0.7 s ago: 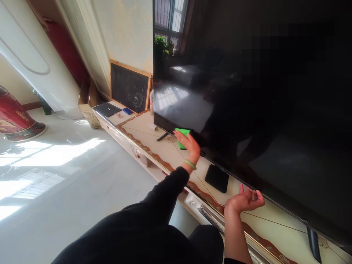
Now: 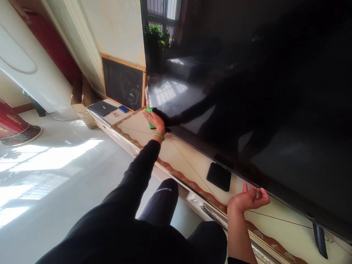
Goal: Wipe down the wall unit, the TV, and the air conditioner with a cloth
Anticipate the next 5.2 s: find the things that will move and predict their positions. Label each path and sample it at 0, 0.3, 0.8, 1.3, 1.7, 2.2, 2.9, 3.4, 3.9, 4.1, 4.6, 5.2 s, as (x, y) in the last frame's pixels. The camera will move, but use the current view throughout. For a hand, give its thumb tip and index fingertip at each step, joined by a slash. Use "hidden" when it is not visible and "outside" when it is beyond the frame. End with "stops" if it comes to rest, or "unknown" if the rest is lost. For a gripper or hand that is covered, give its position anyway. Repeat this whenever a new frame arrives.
green cleaning cloth: (150, 117) (160, 122) (184, 136) (173, 129) (155, 121) (155, 123) (179, 137) (177, 134) (167, 125) (169, 129) (183, 138) (224, 162)
left hand: (157, 108)/(150, 108) (163, 118)/(157, 114) (188, 134)/(175, 128) (176, 127)/(167, 121) (162, 114)/(154, 114) (160, 116)/(153, 115) (182, 133)/(174, 129) (180, 133)/(171, 127) (171, 126)/(166, 120) (168, 126)/(166, 126) (186, 141)/(187, 141) (225, 173)/(231, 171)

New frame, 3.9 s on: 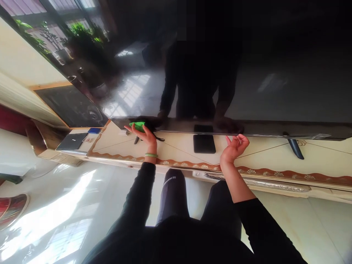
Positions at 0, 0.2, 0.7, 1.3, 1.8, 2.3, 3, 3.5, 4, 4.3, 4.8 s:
green cleaning cloth: (137, 127) (142, 129) (158, 130) (202, 132) (159, 131) (204, 131) (230, 130) (227, 132) (288, 135) (249, 133) (298, 135)
left hand: (142, 126)/(134, 123) (140, 127)/(138, 127) (162, 131)/(163, 131) (207, 141)/(212, 136) (167, 137)/(165, 131) (209, 141)/(213, 134) (228, 135)/(234, 135) (183, 136)/(189, 132) stops
right hand: (235, 138)/(239, 136) (235, 138)/(239, 136) (235, 137)/(239, 136) (236, 137)/(239, 136) (236, 137)/(238, 135) (243, 140)/(241, 136) (231, 135)/(233, 131) (217, 141)/(224, 129) (265, 137)/(278, 131) (234, 141)/(241, 131) (283, 135)/(297, 131)

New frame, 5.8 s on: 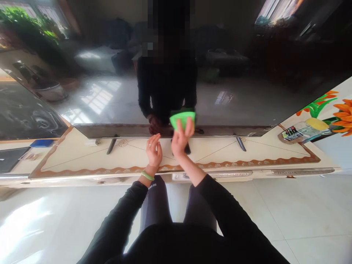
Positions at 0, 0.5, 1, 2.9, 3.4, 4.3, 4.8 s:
green cleaning cloth: (183, 120) (183, 133) (161, 121) (259, 120) (258, 119) (156, 129) (185, 132)
left hand: (157, 143)/(161, 136) (144, 144)/(138, 136) (144, 143)/(137, 135) (146, 140)/(138, 133) (147, 141)/(139, 134) (167, 140)/(161, 127) (192, 149)/(195, 135)
right hand: (177, 129)/(177, 118) (184, 139)/(176, 135) (157, 133)/(151, 123) (273, 117)/(270, 114) (269, 119)/(265, 116) (171, 141)/(166, 132) (212, 141)/(214, 135)

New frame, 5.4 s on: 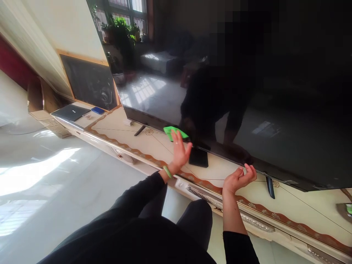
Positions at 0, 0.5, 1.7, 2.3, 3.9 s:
green cleaning cloth: (175, 134) (164, 103) (200, 75) (163, 103) (138, 100)
left hand: (189, 142)/(177, 130) (178, 115)/(168, 99) (219, 105)/(217, 77) (174, 119)/(172, 105) (145, 103)/(132, 98)
right hand: (239, 168)/(243, 164) (236, 166)/(241, 162) (236, 165)/(237, 161) stops

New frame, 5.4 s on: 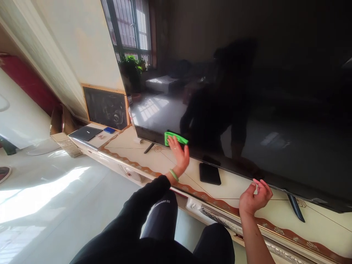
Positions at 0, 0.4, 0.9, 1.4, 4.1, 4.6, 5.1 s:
green cleaning cloth: (175, 139) (228, 126) (143, 113) (176, 97) (209, 84) (121, 38) outside
left hand: (185, 145)/(175, 135) (221, 141)/(236, 132) (148, 113)/(137, 107) (184, 109)/(184, 93) (204, 106)/(216, 88) (125, 34)/(105, 21) (230, 7)/outside

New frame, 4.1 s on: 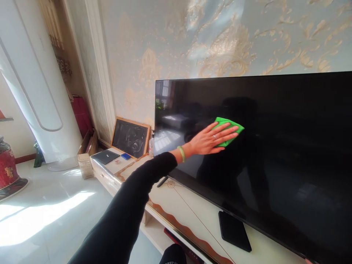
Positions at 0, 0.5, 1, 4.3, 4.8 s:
green cleaning cloth: (229, 131) (162, 96) (224, 81) (157, 162) (171, 136)
left hand: (226, 148)/(236, 135) (166, 95)/(156, 88) (243, 90)/(239, 69) (160, 158)/(152, 157) (181, 139)/(171, 131)

